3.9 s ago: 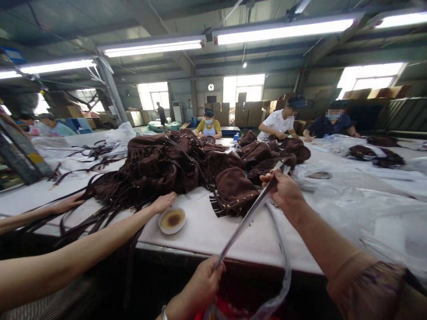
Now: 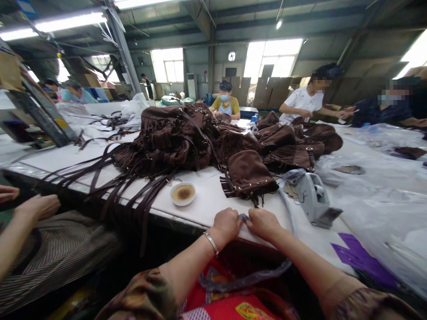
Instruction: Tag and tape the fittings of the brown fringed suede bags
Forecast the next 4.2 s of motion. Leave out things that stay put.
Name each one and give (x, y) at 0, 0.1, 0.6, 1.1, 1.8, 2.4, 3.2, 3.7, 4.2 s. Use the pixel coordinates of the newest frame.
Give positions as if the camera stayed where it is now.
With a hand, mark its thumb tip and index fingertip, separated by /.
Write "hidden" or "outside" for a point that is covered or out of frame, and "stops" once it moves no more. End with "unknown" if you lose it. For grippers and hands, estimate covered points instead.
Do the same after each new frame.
left hand: (243, 221)/(237, 221) (245, 226)/(239, 224) (244, 226)/(242, 225) (242, 224)/(237, 224) (242, 221)/(238, 221) (246, 225)/(240, 222) (247, 229)/(240, 224) (243, 227)/(237, 225) (247, 227)/(241, 222)
right hand: (247, 219)/(251, 220) (248, 219)/(251, 222) (250, 223)/(250, 221) (246, 217)/(251, 222) (248, 220)/(252, 222) (250, 221)/(250, 225) (246, 220)/(249, 228) (248, 225)/(254, 225) (249, 223)/(251, 231)

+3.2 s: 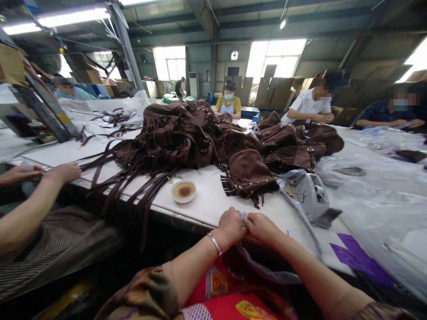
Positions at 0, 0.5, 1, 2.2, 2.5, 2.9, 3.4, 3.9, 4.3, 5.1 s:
bag strap in translucent plastic sleeve: (244, 218) (246, 221) (245, 217) (243, 218) (243, 220) (244, 221) (245, 218) (245, 219) (249, 223) (251, 224)
left hand: (247, 226)/(240, 221) (243, 225)/(238, 222) (247, 225)/(241, 220) (250, 235)/(236, 220) unknown

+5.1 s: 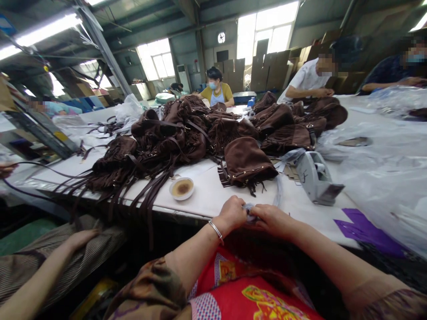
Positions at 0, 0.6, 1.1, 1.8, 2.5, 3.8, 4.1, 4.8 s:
bag strap in translucent plastic sleeve: (250, 212) (251, 211) (256, 211) (253, 204) (253, 200) (254, 202) stops
narrow paper strip: hidden hidden hidden hidden hidden (284, 164) (293, 195) (286, 188)
left hand: (245, 209)/(245, 210) (253, 226)/(247, 220) (250, 221)/(250, 221) (252, 219)/(251, 213) (255, 219)/(252, 211) (252, 210)/(251, 211) (253, 211)/(252, 212) (254, 214)/(255, 212)
right hand: (257, 222)/(252, 220) (258, 221)/(255, 222) (266, 219)/(259, 212) (256, 214)/(258, 215) (257, 210)/(256, 211) (288, 165)/(285, 170) (303, 209)/(303, 213) (293, 196)/(294, 195)

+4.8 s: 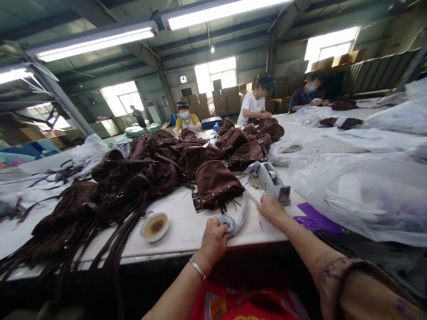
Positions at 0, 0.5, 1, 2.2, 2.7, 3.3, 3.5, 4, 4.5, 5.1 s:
bag strap in translucent plastic sleeve: (229, 223) (229, 222) (232, 214) (230, 215) (233, 218) (231, 218) (233, 218) (235, 220) (232, 220) (227, 218)
narrow paper strip: (254, 200) (256, 199) (247, 223) (242, 228) (256, 245) (257, 248) (258, 249) (254, 248) (246, 247) (243, 247)
left hand: (230, 234)/(230, 232) (230, 231)/(229, 230) (226, 210)/(229, 211) (225, 211)/(228, 214) (231, 214)/(232, 218) (238, 221)/(232, 223) (238, 226)/(229, 225) (240, 233)/(231, 227) (238, 235)/(228, 227) (231, 225)/(225, 228)
right hand: (260, 205)/(261, 204) (261, 208)/(261, 209) (254, 228)/(258, 237) (244, 230)/(250, 239) (239, 223)/(245, 233) (238, 226)/(245, 236) (238, 226)/(243, 235) (239, 232)/(239, 232) (234, 229)/(234, 225) (229, 226)/(231, 228)

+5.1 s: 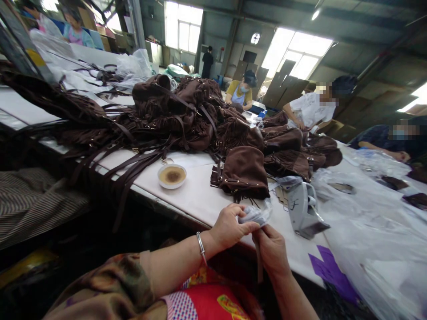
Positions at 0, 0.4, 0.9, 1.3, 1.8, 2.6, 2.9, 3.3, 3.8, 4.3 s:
bag strap in translucent plastic sleeve: (254, 216) (255, 219) (260, 221) (262, 226) (261, 223) (260, 223) (261, 223) (260, 221) (254, 222) (244, 212)
narrow paper strip: (258, 253) (256, 255) (260, 259) (263, 258) (261, 264) (265, 250) (262, 246) (258, 239) (248, 239) (244, 236)
left hand: (257, 226)/(248, 224) (260, 231)/(249, 225) (267, 238)/(256, 229) (269, 244)/(257, 234) (267, 239)/(256, 228) (265, 235)/(257, 229) (266, 237)/(258, 236) (261, 229)/(250, 226) (254, 229)/(249, 223) (244, 222)/(245, 212)
right hand: (252, 224)/(250, 226) (252, 234)/(248, 233) (260, 232)/(257, 238) (262, 238)/(258, 244) (270, 239)/(261, 242) (261, 241)/(258, 249) (259, 234)/(256, 243) (257, 239)/(255, 249) (265, 233)/(261, 221) (246, 208)/(243, 211)

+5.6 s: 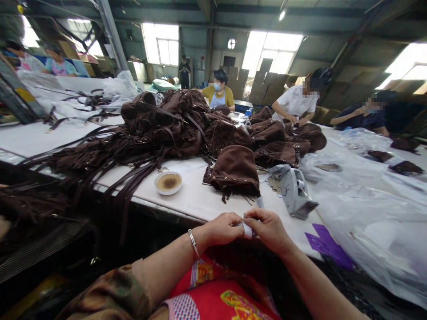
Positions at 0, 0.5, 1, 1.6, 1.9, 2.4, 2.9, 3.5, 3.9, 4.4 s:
bag strap in translucent plastic sleeve: (248, 229) (250, 228) (247, 229) (245, 229) (250, 230) (246, 229) (242, 235) (244, 230) (248, 228) (255, 214)
narrow paper strip: (247, 230) (244, 222) (241, 224) (243, 225) (245, 226) hidden hidden (244, 228) (247, 226) (251, 218)
left hand: (246, 235)/(248, 237) (248, 233)/(245, 240) (248, 233)/(247, 235) (248, 235)/(248, 239) (250, 236)/(251, 237) (248, 237)/(251, 237) (249, 244)/(246, 244) (253, 236)/(250, 236) (256, 227)/(253, 232) (256, 219)/(253, 225)
right hand: (246, 219)/(245, 222) (250, 218)/(244, 211) (248, 220)/(246, 226) (248, 229)/(247, 232) (248, 226)/(252, 234) (246, 229)/(244, 233) (245, 226)/(247, 234) (251, 236)/(243, 228) (254, 233)/(247, 224) (318, 189)/(316, 195)

